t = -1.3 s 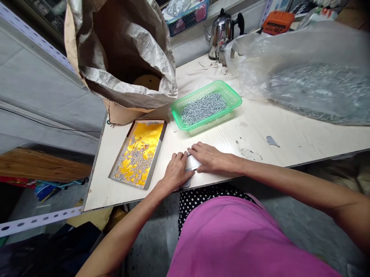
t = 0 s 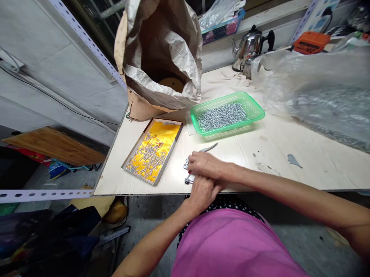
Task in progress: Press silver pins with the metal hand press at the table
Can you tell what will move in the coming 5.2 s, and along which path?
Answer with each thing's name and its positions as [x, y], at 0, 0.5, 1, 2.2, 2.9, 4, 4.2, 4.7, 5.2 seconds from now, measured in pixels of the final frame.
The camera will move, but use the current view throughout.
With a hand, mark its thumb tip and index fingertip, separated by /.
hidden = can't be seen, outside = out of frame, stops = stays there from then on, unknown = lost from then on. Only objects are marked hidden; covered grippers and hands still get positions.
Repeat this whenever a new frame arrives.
metal hand press: [195, 165] [195, 168] [194, 168] [197, 165] [197, 170] [206, 170] [206, 166] [204, 163] [196, 165]
left hand: [222, 187]/[220, 176] [162, 159]/[165, 156] [160, 144]/[162, 148] [195, 176]/[186, 180] [197, 185]/[188, 187] [204, 178]/[205, 159] [208, 175]/[205, 160] [205, 166]/[201, 161] [222, 184]/[221, 175]
right hand: [193, 168]/[194, 170] [179, 168]/[180, 170] [205, 154]/[203, 156] [214, 174]/[211, 176] [208, 181]/[203, 157] [215, 180]/[206, 159] [215, 173]/[211, 160] [211, 162]/[210, 158] [212, 150]/[213, 151]

